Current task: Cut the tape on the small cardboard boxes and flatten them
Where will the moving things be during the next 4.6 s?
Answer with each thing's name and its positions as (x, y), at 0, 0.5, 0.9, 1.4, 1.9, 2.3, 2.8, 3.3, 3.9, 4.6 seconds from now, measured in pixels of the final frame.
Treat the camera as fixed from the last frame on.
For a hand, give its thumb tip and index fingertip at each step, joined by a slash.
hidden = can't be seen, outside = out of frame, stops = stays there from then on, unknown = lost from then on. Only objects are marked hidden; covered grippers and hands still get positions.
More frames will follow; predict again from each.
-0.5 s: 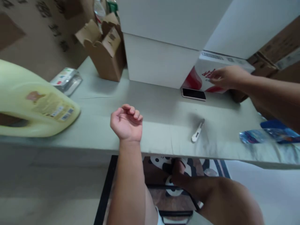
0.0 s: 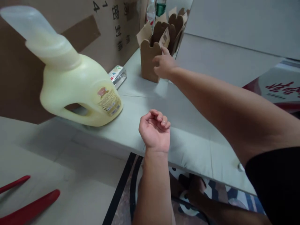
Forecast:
small brown cardboard box: (153, 58) (185, 104) (222, 146) (227, 145) (228, 147) (227, 148) (227, 147) (200, 133) (222, 111) (242, 131)
left hand: (150, 113)/(154, 116) (139, 120)/(145, 122) (190, 115)/(210, 120) (253, 125)/(243, 119) (234, 127)/(244, 125) (227, 126)/(242, 124) (228, 127)/(243, 124) (214, 121)/(216, 114) (217, 123)/(211, 123) (228, 147)/(219, 146)
right hand: (157, 67)/(154, 66) (226, 123)/(226, 123) (291, 183)/outside outside outside outside outside outside (278, 180)/(276, 153) outside/(288, 165)

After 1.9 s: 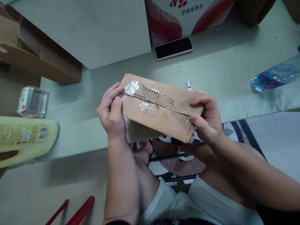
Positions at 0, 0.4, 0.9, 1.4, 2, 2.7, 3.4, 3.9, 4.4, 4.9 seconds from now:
small brown cardboard box: (159, 108) (160, 108) (159, 108) (145, 105) (142, 74) (159, 87) (146, 109) (147, 109) (147, 107) (149, 106)
white utility knife: (189, 86) (189, 86) (189, 86) (189, 86) (189, 86) (189, 86) (189, 86) (188, 99) (217, 159) (192, 157)
left hand: (117, 97)/(123, 90) (118, 99)/(121, 90) (119, 99)/(122, 90) (102, 103)/(104, 93) (120, 97)/(125, 98) (149, 111)/(148, 113) (119, 101)/(108, 91) (117, 100)/(108, 91) (118, 100)/(110, 91) (119, 99)/(111, 92)
right hand: (191, 116)/(190, 107) (191, 116)/(191, 107) (191, 116)/(191, 107) (195, 108)/(194, 86) (175, 123)/(170, 97) (184, 120)/(178, 104) (186, 106)/(187, 97) (187, 106)/(180, 98) (204, 164)/(197, 155) (186, 151)/(179, 154)

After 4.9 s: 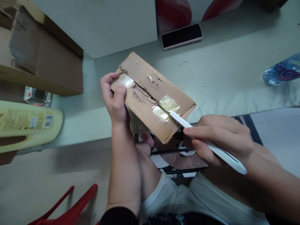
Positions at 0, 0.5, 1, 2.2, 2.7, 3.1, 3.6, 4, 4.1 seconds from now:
small brown cardboard box: (152, 98) (153, 97) (153, 98) hidden (135, 109) (142, 109) (162, 76) (169, 74) (168, 74)
white utility knife: (204, 139) (209, 136) (223, 130) (240, 96) (194, 89) (182, 119) stops
right hand: (194, 138)/(186, 140) (194, 130)/(186, 133) (203, 127)/(195, 129) (224, 99)/(221, 87) (189, 105)/(185, 102) (186, 115)/(177, 97) (185, 117)/(191, 89) (178, 112)/(197, 81) (179, 111)/(199, 80)

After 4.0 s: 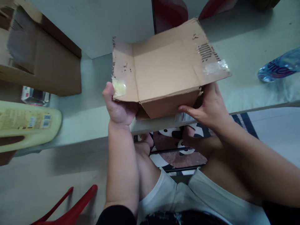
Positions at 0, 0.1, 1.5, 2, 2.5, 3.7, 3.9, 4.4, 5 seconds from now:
small brown cardboard box: (165, 72) (165, 72) (157, 95) (151, 88) (168, 99) hidden hidden outside outside
right hand: (175, 109)/(193, 79) (176, 108)/(195, 78) (215, 82)/(209, 87) (208, 83)/(204, 89) (196, 87)/(211, 68) unknown

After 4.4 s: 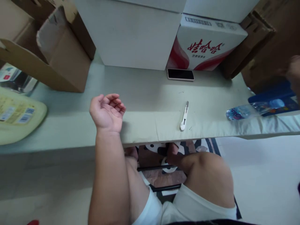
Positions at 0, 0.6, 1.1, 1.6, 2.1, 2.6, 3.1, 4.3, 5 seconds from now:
small brown cardboard box: (49, 55) (49, 55) (49, 55) (68, 63) (165, 111) (164, 114) (152, 107) (149, 108) (143, 110)
left hand: (102, 93)/(113, 97) (103, 94)/(112, 100) (78, 102)/(87, 106) (47, 119)/(60, 122) (68, 99)/(113, 100) (128, 92)/(143, 101) (131, 102)/(135, 96) (118, 100)/(114, 84) (128, 102)/(132, 94)
right hand: (285, 54)/(282, 58) (264, 68)/(258, 69) (99, 85)/(84, 78) (73, 76)/(71, 77) (184, 113)/(201, 98) (201, 115)/(197, 111) (201, 109)/(191, 106) (194, 128)/(182, 110) (186, 124)/(186, 119)

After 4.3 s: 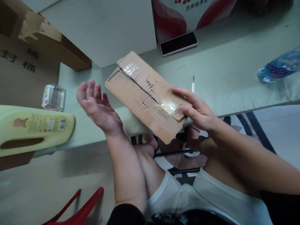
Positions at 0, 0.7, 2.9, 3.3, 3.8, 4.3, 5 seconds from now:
small brown cardboard box: (148, 97) (147, 101) hidden (154, 104) (142, 117) (148, 103) (167, 79)
white utility knife: (193, 86) (193, 96) (207, 120) (269, 83) (181, 92) (181, 92) hidden
left hand: (90, 99)/(88, 85) (113, 98)/(115, 88) unknown
right hand: (181, 109)/(168, 91) (190, 104)/(190, 99) (190, 117)/(182, 118) (254, 90)/(242, 86) (191, 103)/(184, 93) (183, 115)/(176, 91) (179, 107)/(199, 78)

